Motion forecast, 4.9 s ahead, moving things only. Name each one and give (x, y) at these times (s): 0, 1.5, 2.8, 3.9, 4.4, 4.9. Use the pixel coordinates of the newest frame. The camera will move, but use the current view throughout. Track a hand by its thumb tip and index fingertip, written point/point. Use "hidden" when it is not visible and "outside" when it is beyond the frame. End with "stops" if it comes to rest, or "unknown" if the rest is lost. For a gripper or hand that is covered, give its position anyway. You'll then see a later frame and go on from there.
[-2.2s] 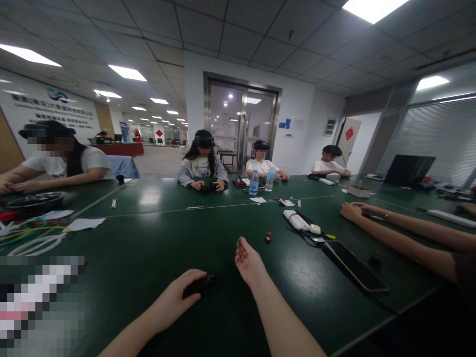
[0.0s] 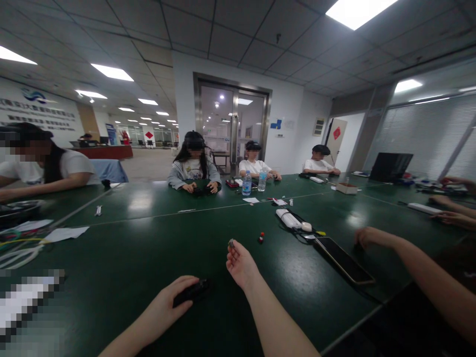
small black handheld device: (191, 292) (188, 293) (67, 284) (74, 286) stops
left hand: (190, 301)/(201, 280) (191, 299)/(200, 282) (74, 284)/(73, 279) (72, 286)/(70, 281) unknown
right hand: (233, 240)/(230, 244) (202, 297)/(196, 288) (213, 267)/(211, 266) stops

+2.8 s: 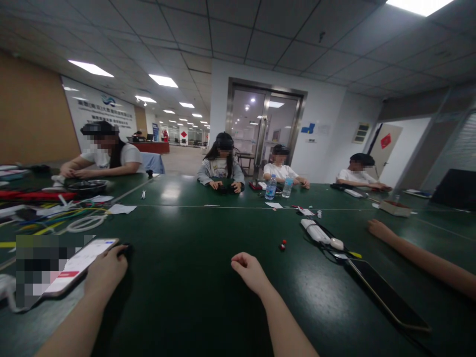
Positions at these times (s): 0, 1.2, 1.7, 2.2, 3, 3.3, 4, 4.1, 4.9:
small black handheld device: (121, 249) (125, 251) (125, 251) (124, 251) (122, 252) (180, 255) (209, 279) stops
small gray device part: hidden hidden hidden hidden hidden hidden hidden (235, 247) (254, 246)
right hand: (234, 263)/(232, 262) (233, 263)/(232, 261) (233, 263)/(232, 262) (234, 264)/(232, 261) (234, 263)/(232, 260) (232, 264)/(230, 260) (219, 278)/(219, 271) (236, 251)/(237, 247) (258, 242)/(257, 243)

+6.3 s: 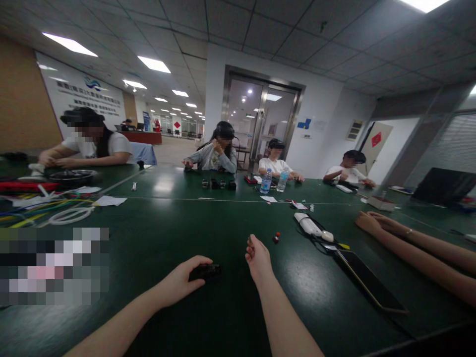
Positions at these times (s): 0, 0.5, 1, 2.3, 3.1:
left hand: (203, 283)/(212, 263) (203, 282)/(211, 262) (203, 282)/(212, 263) (204, 280)/(212, 264) (205, 281)/(215, 273)
right hand: (252, 235)/(250, 239) (253, 235)/(250, 237) (253, 235)/(250, 238) (213, 281)/(209, 273) (214, 280)/(212, 268)

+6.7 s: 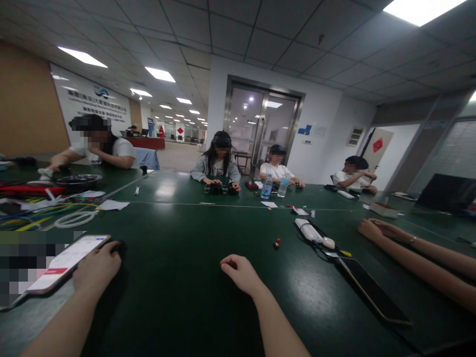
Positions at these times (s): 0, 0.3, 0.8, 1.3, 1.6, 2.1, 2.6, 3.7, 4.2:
small black handheld device: (115, 247) (115, 247) (116, 248) (181, 254) (209, 273) (206, 274) (205, 273) (204, 277) (204, 277)
left hand: (117, 249)/(116, 242) (118, 248)/(117, 243) (119, 247)/(116, 243) (180, 260)/(187, 251) (206, 281)/(211, 260) (204, 283)/(210, 261) (205, 281)/(213, 264) (206, 283)/(215, 271) (205, 284)/(215, 270)
right hand: (223, 266)/(221, 264) (223, 266)/(220, 264) (224, 266)/(220, 264) (223, 267)/(219, 265) (216, 284)/(215, 272) (215, 285)/(214, 275) (214, 282)/(212, 274) (212, 285)/(210, 276) (211, 285)/(210, 276)

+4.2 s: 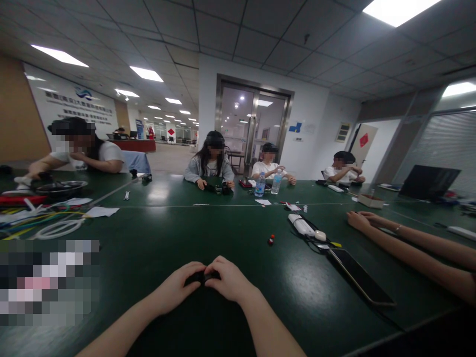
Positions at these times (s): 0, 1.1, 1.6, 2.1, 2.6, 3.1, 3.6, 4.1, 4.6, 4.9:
right hand: (206, 285)/(205, 276) (245, 240)/(242, 240) stops

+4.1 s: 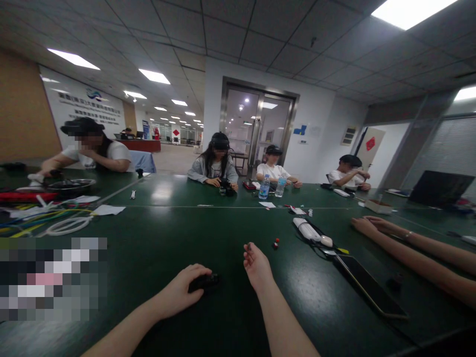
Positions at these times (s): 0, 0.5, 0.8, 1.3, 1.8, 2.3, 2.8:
small gray device part: (247, 246) (245, 247) (246, 246) (246, 246) (237, 243) hidden hidden
right hand: (251, 243)/(249, 244) (250, 243)/(248, 245) (250, 243)/(248, 245) (250, 243)/(247, 245) (236, 249)/(237, 244) (211, 291)/(209, 282) (210, 292)/(207, 284)

